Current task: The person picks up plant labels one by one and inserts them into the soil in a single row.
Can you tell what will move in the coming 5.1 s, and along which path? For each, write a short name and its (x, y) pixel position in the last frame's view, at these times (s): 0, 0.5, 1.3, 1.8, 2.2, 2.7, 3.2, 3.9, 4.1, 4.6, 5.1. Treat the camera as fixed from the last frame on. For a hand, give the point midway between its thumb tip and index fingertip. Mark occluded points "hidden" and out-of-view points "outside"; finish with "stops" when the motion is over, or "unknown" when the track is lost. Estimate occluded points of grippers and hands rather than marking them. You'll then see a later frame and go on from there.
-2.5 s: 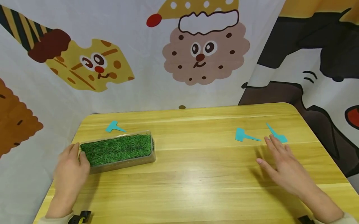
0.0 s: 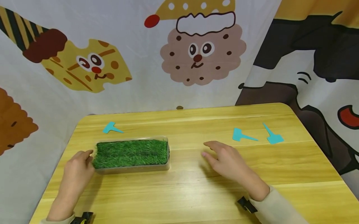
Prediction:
rectangular tray of green artificial grass: (131, 155) (139, 155) (152, 157) (157, 157) (163, 159) (172, 161) (179, 162) (190, 164) (193, 165) (201, 165) (205, 164)
left hand: (90, 157) (99, 156) (114, 156) (119, 157) (125, 159) (134, 162) (142, 164) (152, 165) (155, 165) (163, 166) (168, 165)
right hand: (204, 149) (193, 152) (190, 155) (194, 158) (201, 159) (210, 159) (217, 161) (228, 162) (231, 163) (240, 164) (247, 163)

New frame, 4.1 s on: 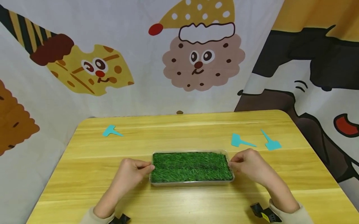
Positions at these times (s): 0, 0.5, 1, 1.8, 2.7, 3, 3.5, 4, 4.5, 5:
rectangular tray of green artificial grass: (192, 168) (200, 169) (204, 168) stops
left hand: (155, 168) (162, 169) (167, 168) (167, 168) (138, 145) (123, 134) (114, 127) (111, 127) (110, 129) (112, 132)
right hand: (230, 167) (239, 168) (245, 167) stops

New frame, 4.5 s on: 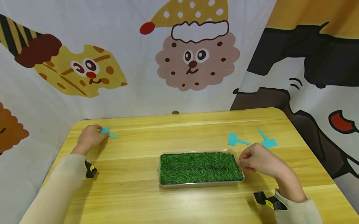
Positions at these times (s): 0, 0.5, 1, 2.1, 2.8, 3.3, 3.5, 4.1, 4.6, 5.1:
turquoise T-shaped plant label: (107, 133) (107, 132) (107, 132) (106, 129) (115, 122) (124, 124) (129, 127) (137, 131) (143, 134) (150, 139)
left hand: (104, 131) (106, 134) (105, 135) (103, 126) (111, 121) (120, 125) (125, 128) (132, 133) (138, 135) (145, 141)

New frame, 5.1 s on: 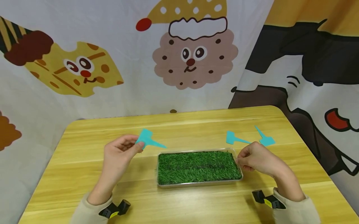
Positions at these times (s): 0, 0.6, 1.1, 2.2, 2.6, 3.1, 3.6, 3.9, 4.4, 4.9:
turquoise T-shaped plant label: (148, 140) (156, 148) (161, 153) (168, 160) (169, 161) (172, 163) stops
left hand: (143, 142) (152, 149) (159, 154) (167, 161) (169, 163) (172, 164) (173, 165) (173, 163) (165, 156) (158, 166)

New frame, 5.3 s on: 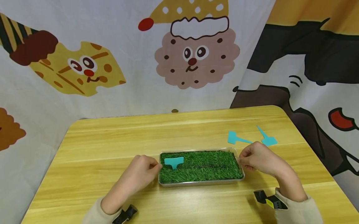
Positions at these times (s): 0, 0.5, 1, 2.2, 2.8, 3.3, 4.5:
turquoise T-shaped plant label: (236, 138) (236, 138) (236, 138) (233, 137) (235, 136) (241, 139) (248, 126)
right hand: (242, 165) (242, 165) (238, 150) (228, 139) (232, 136) (236, 136) (249, 120)

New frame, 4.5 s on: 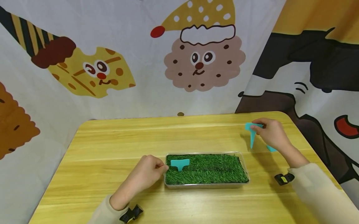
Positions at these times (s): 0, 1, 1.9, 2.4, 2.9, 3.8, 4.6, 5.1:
turquoise T-shaped plant label: (254, 130) (257, 123) (252, 129) (245, 131) (237, 136) (222, 142) (214, 149) (210, 153)
right hand: (254, 124) (263, 121) (261, 127) (253, 130) (245, 136) (231, 143) (221, 149) (218, 152)

